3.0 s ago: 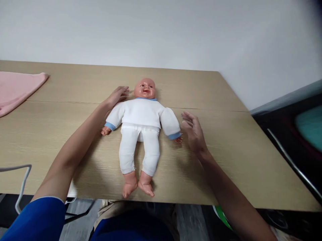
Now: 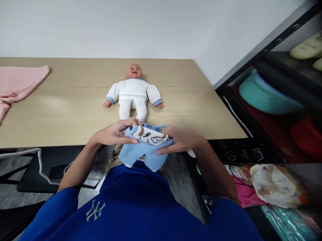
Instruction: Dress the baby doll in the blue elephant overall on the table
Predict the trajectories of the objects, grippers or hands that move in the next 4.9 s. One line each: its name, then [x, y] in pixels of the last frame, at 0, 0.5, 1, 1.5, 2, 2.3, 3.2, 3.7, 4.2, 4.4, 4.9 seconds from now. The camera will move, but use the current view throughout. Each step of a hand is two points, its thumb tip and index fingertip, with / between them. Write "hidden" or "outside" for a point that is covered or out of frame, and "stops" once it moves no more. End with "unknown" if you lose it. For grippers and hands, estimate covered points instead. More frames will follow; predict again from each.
blue elephant overall: [145, 145] [144, 141] [141, 144] [141, 141] [139, 136] [137, 135] [136, 135] [135, 134] [135, 132] [134, 130] [134, 129]
left hand: [139, 144]/[134, 136] [128, 149]/[128, 142] [130, 136]/[136, 138] [126, 131]/[129, 133] [127, 139]/[131, 139] [123, 130]/[127, 133] [125, 132]/[123, 129] [124, 133]/[121, 122] [123, 130]/[122, 121] [123, 128]/[122, 120] [122, 125]/[122, 120]
right hand: [155, 155]/[157, 146] [145, 123]/[138, 118] [145, 150]/[135, 136] [142, 141]/[132, 135] [141, 134]/[134, 130] [136, 128]/[130, 125] [133, 129]/[132, 122] [134, 132]/[130, 119] [135, 131]/[130, 117] [135, 129]/[130, 116] [134, 127]/[131, 113]

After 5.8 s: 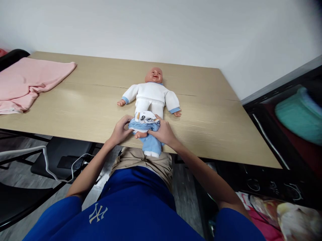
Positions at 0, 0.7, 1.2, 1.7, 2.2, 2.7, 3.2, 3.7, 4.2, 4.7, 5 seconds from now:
blue elephant overall: [147, 131] [150, 127] [153, 127] [157, 132] [160, 129] [160, 127] [160, 127] [163, 134] [163, 138] stops
left hand: [136, 127]/[135, 122] [136, 115]/[136, 118] [155, 122]/[152, 115] [157, 131]/[154, 129] [159, 125]/[160, 126] [154, 129]/[154, 128] [161, 128]/[155, 127] [161, 130]/[158, 126] [155, 134]/[161, 125] [153, 138]/[167, 125] [154, 138]/[167, 124]
right hand: [148, 130]/[148, 118] [157, 123]/[153, 116] [161, 118]/[155, 110] [159, 131]/[161, 129] [169, 121]/[159, 124] [170, 125]/[163, 132] [165, 131]/[162, 124] [169, 135]/[169, 131] [168, 139]/[166, 139] [168, 142]/[169, 141] [168, 144]/[169, 143]

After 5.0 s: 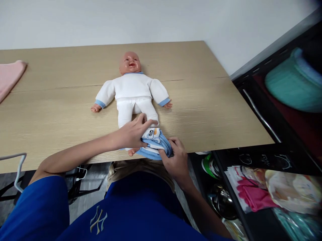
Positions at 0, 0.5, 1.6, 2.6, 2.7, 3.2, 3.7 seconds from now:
blue elephant overall: [154, 144] [151, 138] [148, 131] [140, 125] [139, 121] [138, 114] [138, 117]
left hand: [144, 143]/[156, 124] [147, 138]/[161, 120] [152, 139]/[151, 130] [126, 114]/[125, 117] [125, 109]/[124, 114] [123, 98]/[121, 103] [118, 104]/[117, 108]
right hand: [161, 147]/[161, 145] [160, 139]/[161, 135] [159, 138]/[158, 128] [153, 109]/[154, 111] [150, 106]/[153, 109] [147, 95]/[150, 98] [151, 102]/[151, 103]

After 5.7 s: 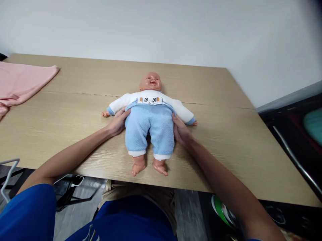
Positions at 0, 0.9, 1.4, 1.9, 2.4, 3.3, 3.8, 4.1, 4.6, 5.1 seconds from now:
baby doll in white sweater: [150, 112] [151, 114] [152, 117] [152, 117] [152, 117] [149, 119] [147, 119] [149, 119] stops
blue elephant overall: [150, 123] [151, 126] [152, 128] [152, 130] [152, 130] [152, 134] stops
right hand: [170, 111]/[164, 111] [173, 113]/[168, 112] [176, 113]/[171, 113] [180, 111]/[179, 115] [180, 103]/[184, 103] [126, 99]/[120, 93] [137, 102]/[133, 101] [133, 112]/[138, 109] [135, 103]/[139, 105] [135, 106]/[145, 103]

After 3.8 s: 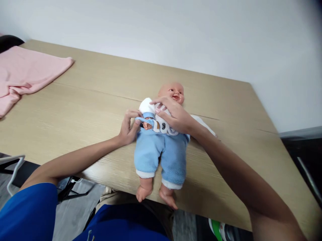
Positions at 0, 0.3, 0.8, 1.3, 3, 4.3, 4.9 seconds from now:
blue elephant overall: [162, 145] [161, 144] [160, 144] [161, 143] [163, 140] [163, 139] [161, 140]
left hand: [138, 122]/[139, 119] [139, 112]/[138, 112] [143, 104]/[138, 107] [147, 105]/[142, 107] unknown
right hand: [154, 111]/[148, 107] [148, 121]/[153, 116] [150, 111]/[153, 111] [150, 113]/[160, 111] [163, 104]/[166, 100] [199, 139]/[206, 126] [214, 128]/[224, 121]

